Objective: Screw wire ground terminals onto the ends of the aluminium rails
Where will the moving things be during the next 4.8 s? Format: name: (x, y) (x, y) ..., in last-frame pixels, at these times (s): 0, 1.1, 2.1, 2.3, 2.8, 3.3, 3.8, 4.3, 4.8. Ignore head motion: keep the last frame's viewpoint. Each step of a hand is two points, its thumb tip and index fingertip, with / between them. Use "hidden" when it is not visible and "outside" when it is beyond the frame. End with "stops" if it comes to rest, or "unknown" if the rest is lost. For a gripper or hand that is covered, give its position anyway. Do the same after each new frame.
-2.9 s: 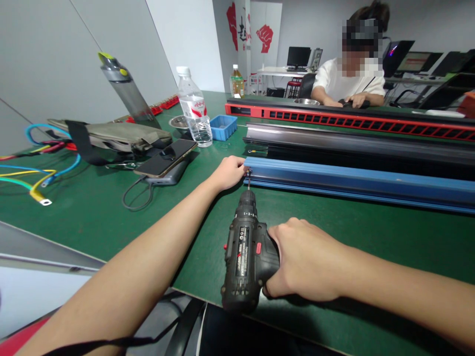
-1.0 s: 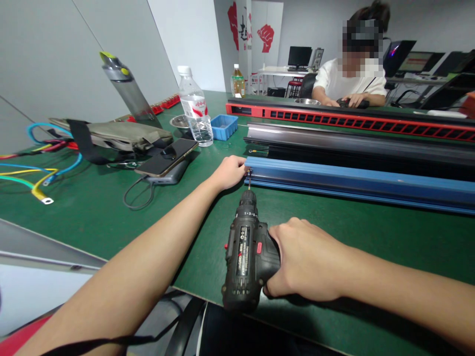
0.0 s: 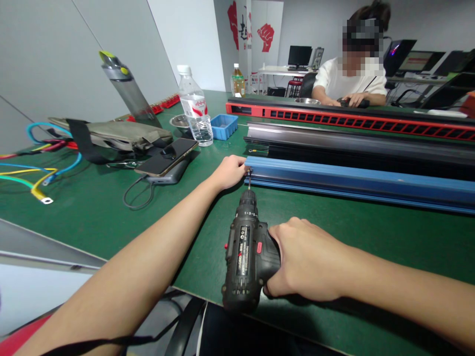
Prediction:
right hand: (271, 286)/(279, 267) (271, 286)/(280, 269) (270, 286)/(279, 267) (271, 287)/(281, 268) (270, 286)/(278, 268) (270, 285)/(280, 268) (271, 285)/(281, 267) (272, 275)/(277, 258) (231, 351)/(231, 234)

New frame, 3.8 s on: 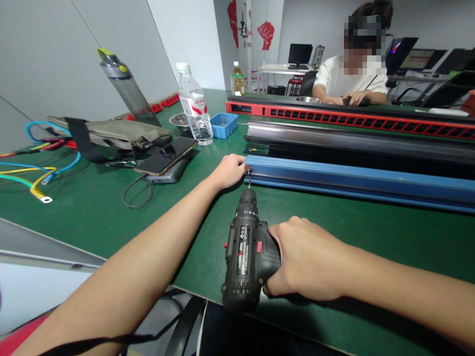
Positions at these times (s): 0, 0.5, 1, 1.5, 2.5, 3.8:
blue aluminium rail: (358, 181) (358, 180) (359, 181) (360, 182) (360, 181) (370, 184)
right hand: (271, 284)/(281, 267) (272, 274)/(277, 257) (231, 350)/(231, 233) (228, 329)/(232, 238) (228, 331)/(234, 238) (226, 336)/(230, 237)

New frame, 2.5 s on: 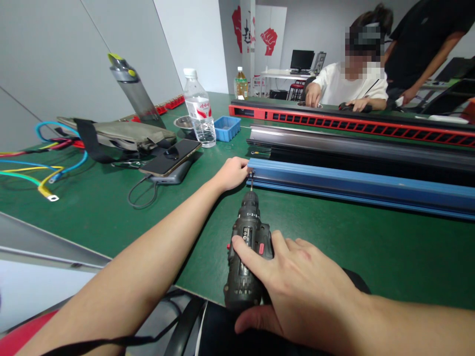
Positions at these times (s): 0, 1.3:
blue aluminium rail: (360, 186) (371, 189)

